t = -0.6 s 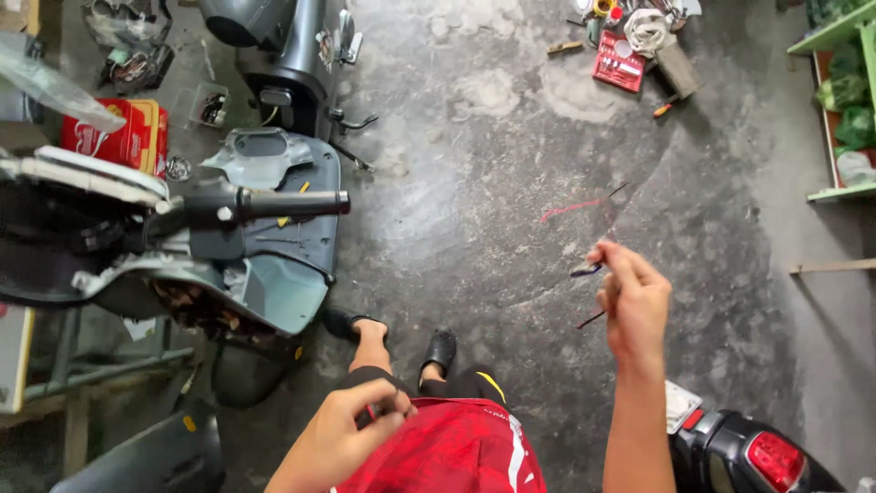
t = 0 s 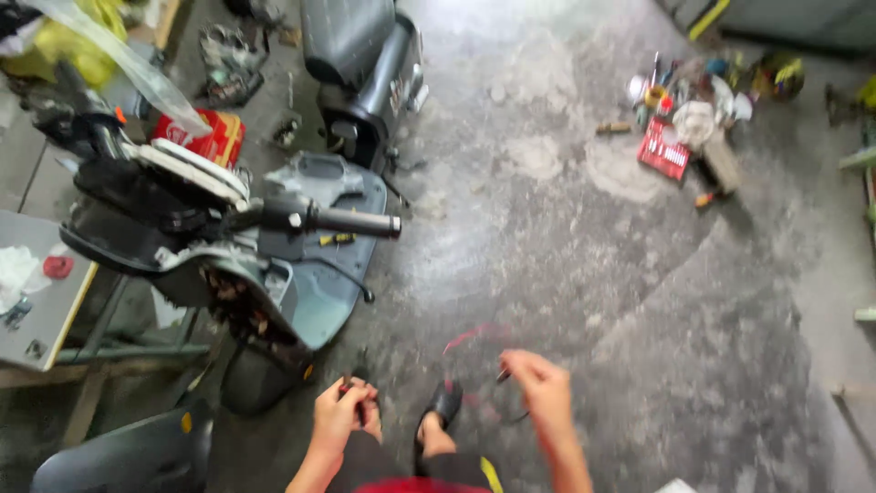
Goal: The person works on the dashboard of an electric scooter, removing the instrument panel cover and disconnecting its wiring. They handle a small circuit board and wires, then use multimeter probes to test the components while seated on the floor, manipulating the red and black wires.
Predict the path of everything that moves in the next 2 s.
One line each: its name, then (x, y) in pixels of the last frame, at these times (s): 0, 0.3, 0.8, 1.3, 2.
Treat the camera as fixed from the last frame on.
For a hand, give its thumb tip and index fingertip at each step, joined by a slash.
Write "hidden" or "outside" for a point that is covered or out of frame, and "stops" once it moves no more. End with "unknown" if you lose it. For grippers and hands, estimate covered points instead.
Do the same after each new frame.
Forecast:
red and black wires: (498, 364) (434, 351) (411, 305) (424, 295) (432, 298)
small red-handled cutting pliers: (353, 392) (346, 327) (358, 272) (335, 262) (342, 266)
left hand: (361, 389)/(365, 391) (357, 333)/(360, 342) (367, 272)/(372, 276) (347, 256)/(348, 259) (350, 263)/(352, 268)
right hand: (515, 362)/(507, 358) (452, 370)/(449, 370) (429, 300)/(428, 302) (433, 300)/(432, 300) (441, 302)/(441, 302)

